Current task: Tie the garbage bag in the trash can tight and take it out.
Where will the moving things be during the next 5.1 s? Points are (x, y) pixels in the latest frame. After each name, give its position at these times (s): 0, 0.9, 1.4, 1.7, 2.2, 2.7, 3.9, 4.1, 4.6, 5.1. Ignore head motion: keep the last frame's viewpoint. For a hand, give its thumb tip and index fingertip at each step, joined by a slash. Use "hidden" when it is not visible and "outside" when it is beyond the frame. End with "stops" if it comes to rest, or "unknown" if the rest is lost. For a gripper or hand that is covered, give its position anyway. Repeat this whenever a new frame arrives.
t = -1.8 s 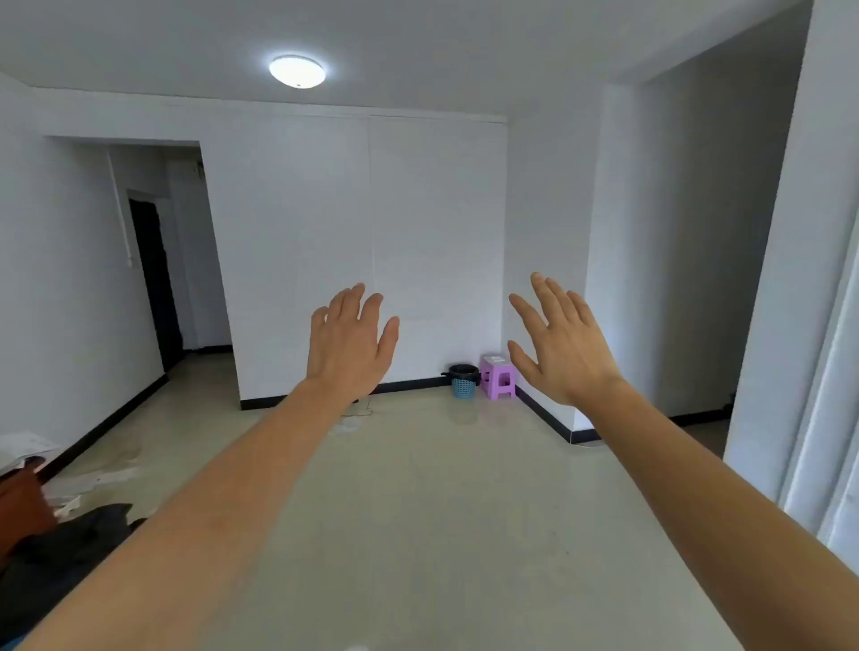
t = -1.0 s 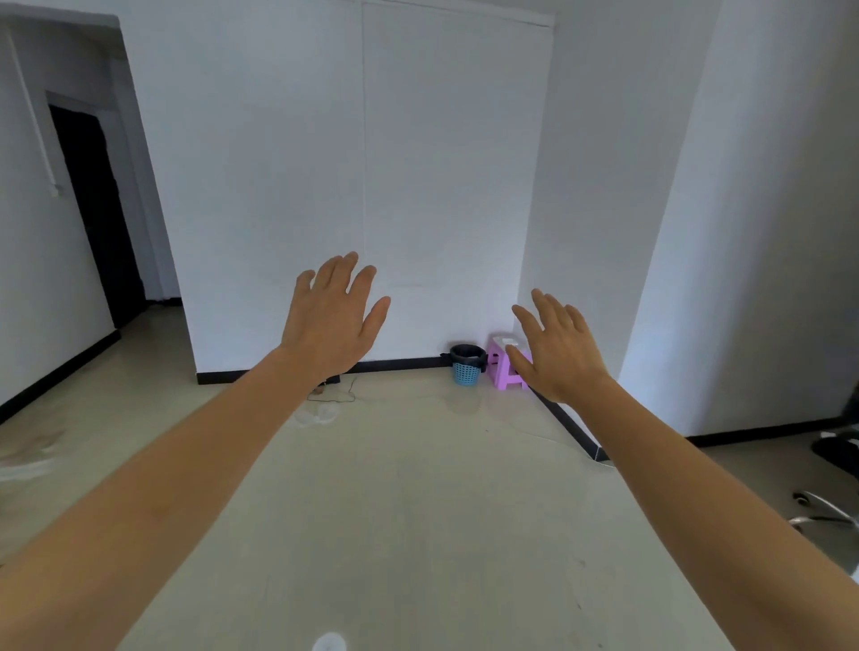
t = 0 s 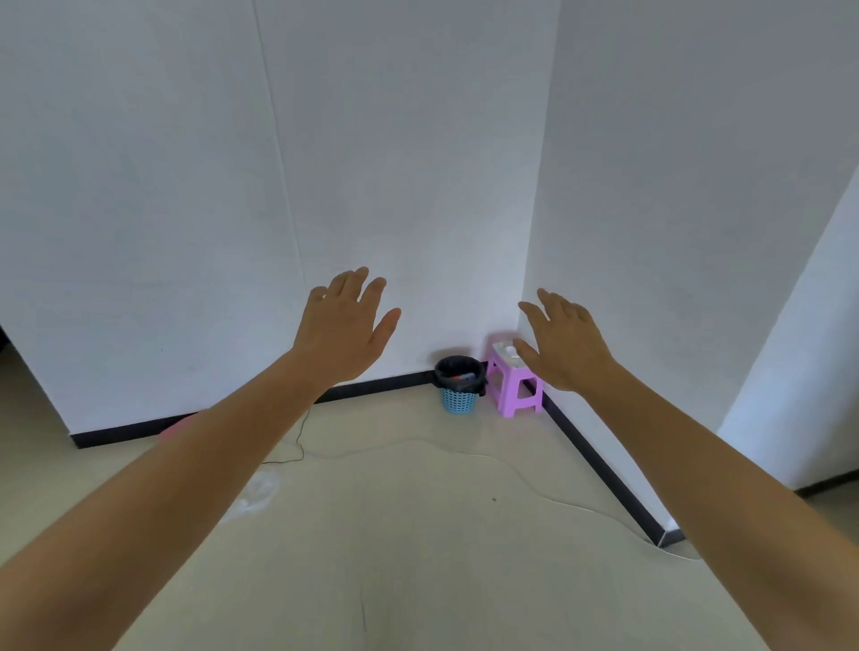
left hand: (390, 315)/(374, 286) (443, 253)/(436, 248) (426, 253)/(420, 252) (435, 265)/(431, 265) (439, 344)/(438, 349) (426, 373)/(437, 382) (464, 347)/(467, 345) (457, 340)/(457, 336) (458, 354)/(446, 343) (448, 343)/(449, 351)
right hand: (520, 342)/(529, 306) (494, 277)/(500, 271) (475, 274)/(481, 273) (471, 284)/(478, 284) (477, 349)/(484, 352) (481, 381)/(478, 387) (474, 373)/(476, 376) (486, 357)/(488, 363) (477, 354)/(483, 352) (478, 355)/(481, 357)

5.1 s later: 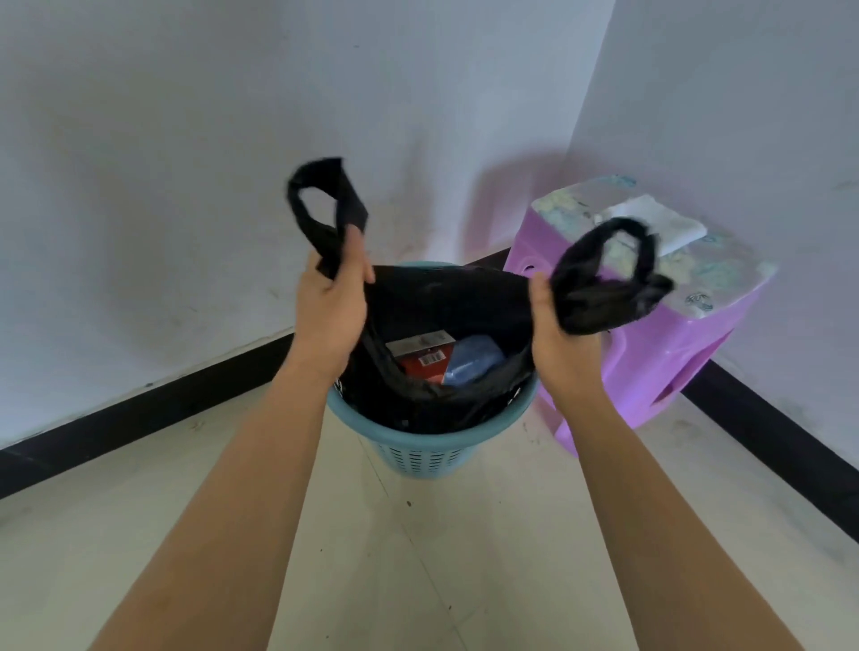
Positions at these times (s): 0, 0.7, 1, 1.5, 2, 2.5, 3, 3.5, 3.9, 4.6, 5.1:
black garbage bag with trash: (440, 342) (424, 371) (409, 376) (429, 374) (430, 382) (416, 389) (433, 391) (435, 384) (413, 384) (422, 391) (423, 393)
left hand: (348, 227)/(365, 279) (410, 285)/(402, 266) (373, 264)/(355, 271) (342, 269)/(368, 278) (383, 334)/(396, 310) (411, 313)/(436, 328) (433, 334)/(449, 363) (416, 311)/(436, 312) (384, 304)/(383, 294) (413, 332)/(411, 311) (399, 316)/(383, 298)
right hand: (535, 275)/(538, 281) (460, 299)/(452, 298) (420, 355)/(449, 345) (510, 296)/(503, 333) (485, 303)/(486, 336) (437, 361)/(450, 365) (483, 240)/(451, 264) (535, 234)/(519, 279) (431, 387)/(434, 400) (452, 328)/(444, 319) (437, 321)/(420, 347)

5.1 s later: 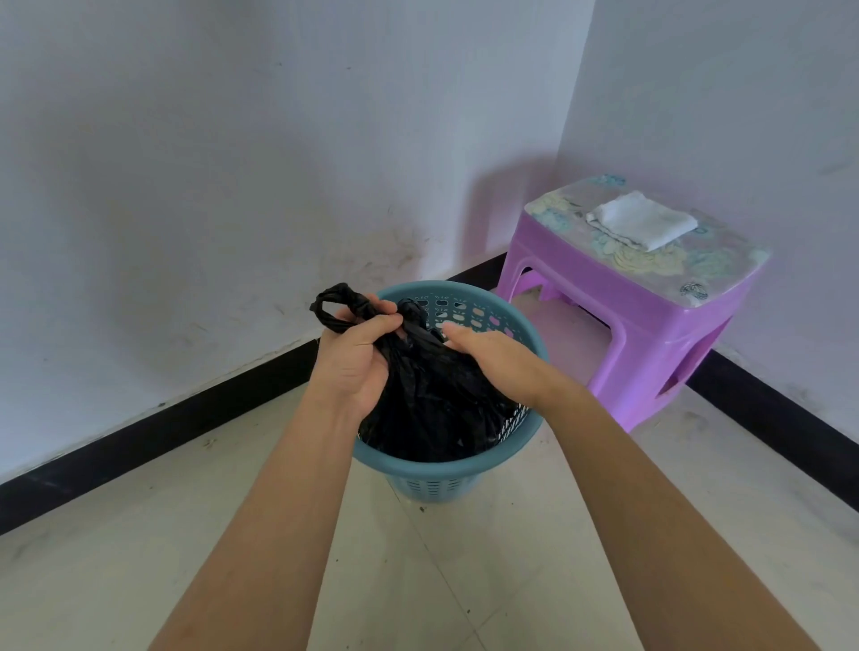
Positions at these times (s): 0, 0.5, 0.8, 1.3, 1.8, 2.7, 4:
left hand: (402, 321)/(385, 304) (436, 337)/(427, 314) (397, 309)/(394, 299) (396, 335)/(393, 313) (377, 338)/(370, 327) (404, 310)/(407, 295) (413, 342)/(418, 330)
right hand: (439, 324)/(424, 350) (453, 316)/(446, 345) (534, 294)/(526, 295) (451, 303)/(448, 312) (495, 304)/(494, 303) (482, 312)/(489, 298) (454, 335)/(451, 339)

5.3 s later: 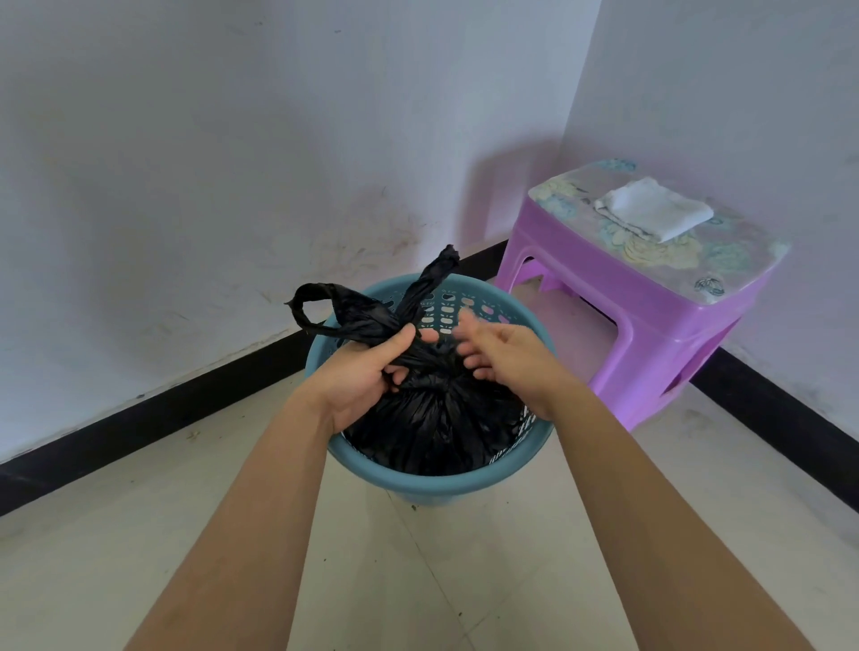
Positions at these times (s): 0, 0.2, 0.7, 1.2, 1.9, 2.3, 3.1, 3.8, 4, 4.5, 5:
black garbage bag with trash: (432, 409) (435, 410) (434, 415) (428, 411) (416, 402) (423, 410) (418, 409) (429, 415) stops
left hand: (416, 328)/(439, 337) (432, 339)/(454, 355) (429, 333)/(451, 350) (402, 322)/(420, 335) (403, 352)/(367, 344) (419, 366)/(387, 348) (416, 335)/(417, 323) (409, 357)/(381, 331) (413, 355)/(387, 330) (345, 332)/(352, 341) (355, 270)/(267, 208)
right hand: (456, 313)/(448, 341) (487, 263)/(449, 296) (503, 248)/(480, 286) (483, 281)/(465, 293) (459, 372)/(474, 365) (437, 355)/(422, 342) (418, 363)/(440, 357) (439, 351)/(432, 330) (432, 357)/(427, 348) (462, 366)/(478, 379) (465, 342)/(480, 361)

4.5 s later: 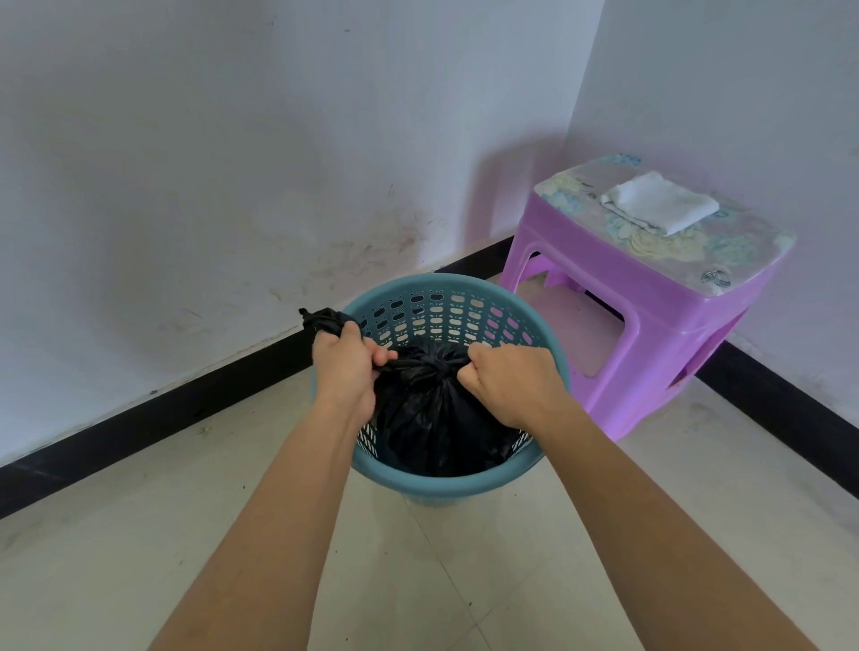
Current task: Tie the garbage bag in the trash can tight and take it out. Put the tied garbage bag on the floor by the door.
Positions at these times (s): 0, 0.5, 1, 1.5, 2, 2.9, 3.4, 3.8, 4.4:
black garbage bag with trash: (436, 409) (439, 409) (445, 422) (436, 231) hidden hidden hidden hidden hidden
left hand: (356, 327)/(363, 335) (367, 265)/(282, 204) (423, 361)/(416, 370) (391, 106)/(383, 139) unknown
right hand: (471, 359)/(487, 372) (474, 335)/(489, 354) (465, 347)/(478, 358) (434, 158)/(471, 193) unknown

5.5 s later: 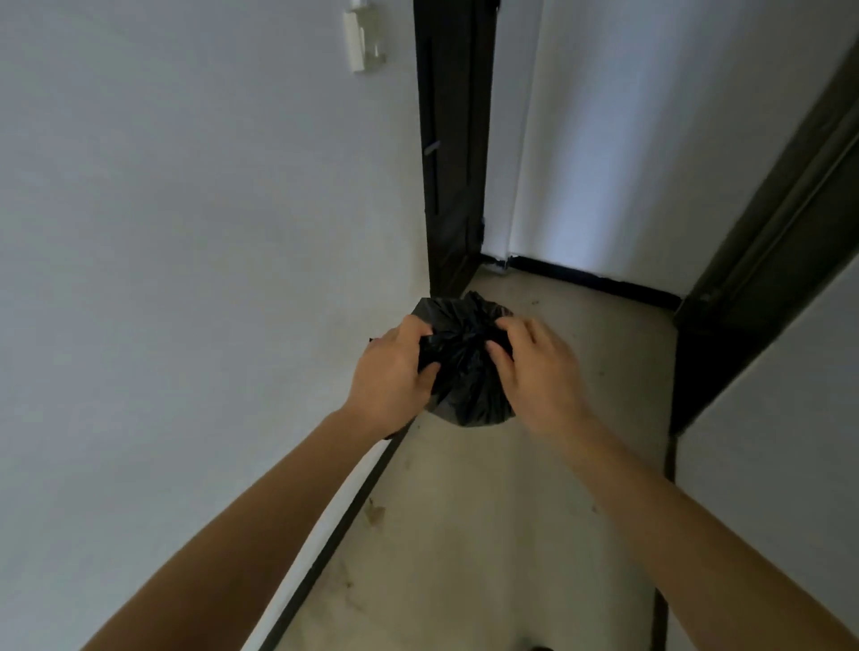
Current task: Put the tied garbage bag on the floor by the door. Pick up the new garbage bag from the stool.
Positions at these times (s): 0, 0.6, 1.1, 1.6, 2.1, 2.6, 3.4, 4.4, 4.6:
black garbage bag with trash: (463, 362) (462, 319) (455, 398) (447, 398) (447, 398) (447, 398) hidden hidden hidden
left hand: (435, 364)/(425, 337) (445, 300)/(443, 300) (444, 391)/(443, 391) (428, 386)/(429, 387) (425, 321)/(412, 317) (266, 325)/(226, 320) unknown
right hand: (494, 345)/(503, 330) (476, 304)/(476, 298) (466, 391)/(470, 391) (460, 383)/(459, 386) (457, 312)/(456, 301) (315, 252)/(298, 219) unknown

